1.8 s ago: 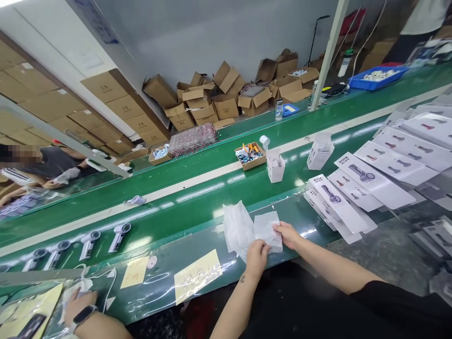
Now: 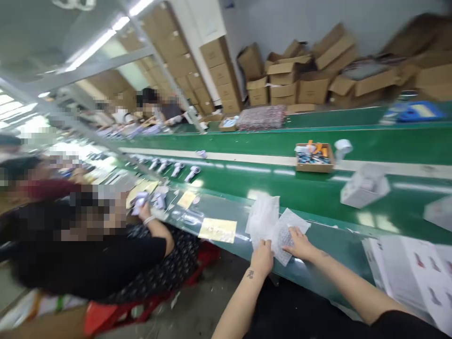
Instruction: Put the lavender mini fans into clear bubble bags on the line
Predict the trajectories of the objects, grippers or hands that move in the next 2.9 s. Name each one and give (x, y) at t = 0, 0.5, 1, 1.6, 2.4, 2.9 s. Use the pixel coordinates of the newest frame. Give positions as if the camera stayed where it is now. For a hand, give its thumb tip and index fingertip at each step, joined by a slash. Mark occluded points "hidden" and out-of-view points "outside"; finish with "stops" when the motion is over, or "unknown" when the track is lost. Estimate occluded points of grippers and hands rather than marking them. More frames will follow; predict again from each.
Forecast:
left hand: (271, 253)/(271, 245) outside outside unknown

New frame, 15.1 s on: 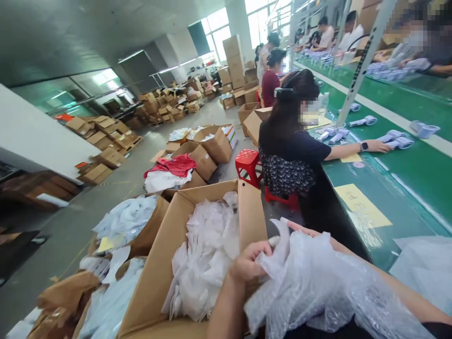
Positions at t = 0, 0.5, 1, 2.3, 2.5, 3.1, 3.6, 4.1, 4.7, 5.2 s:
bunch of clear bubble bags: (321, 287) (319, 277) (329, 281) outside outside outside outside outside outside outside
left hand: (274, 272)/(268, 263) (235, 226)/(232, 218) (244, 230)/(246, 221) outside outside outside outside unknown
right hand: (302, 241)/(285, 222) (324, 258)/(307, 250) (329, 264)/(317, 256) outside outside outside outside outside outside unknown

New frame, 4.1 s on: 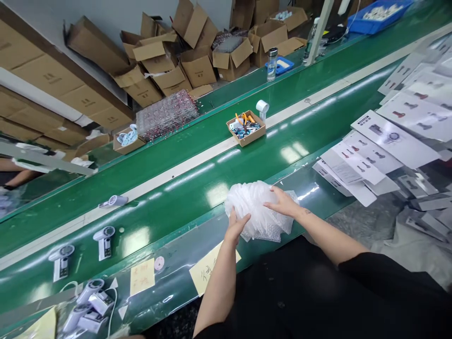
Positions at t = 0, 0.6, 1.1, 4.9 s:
bunch of clear bubble bags: (258, 210) (265, 202) (274, 204) hidden
white printed fan box: (346, 174) (346, 174) (310, 164) hidden
right hand: (266, 206)/(270, 186) (296, 193)/(294, 176) (321, 177)/(323, 157) (427, 163)/(433, 159)

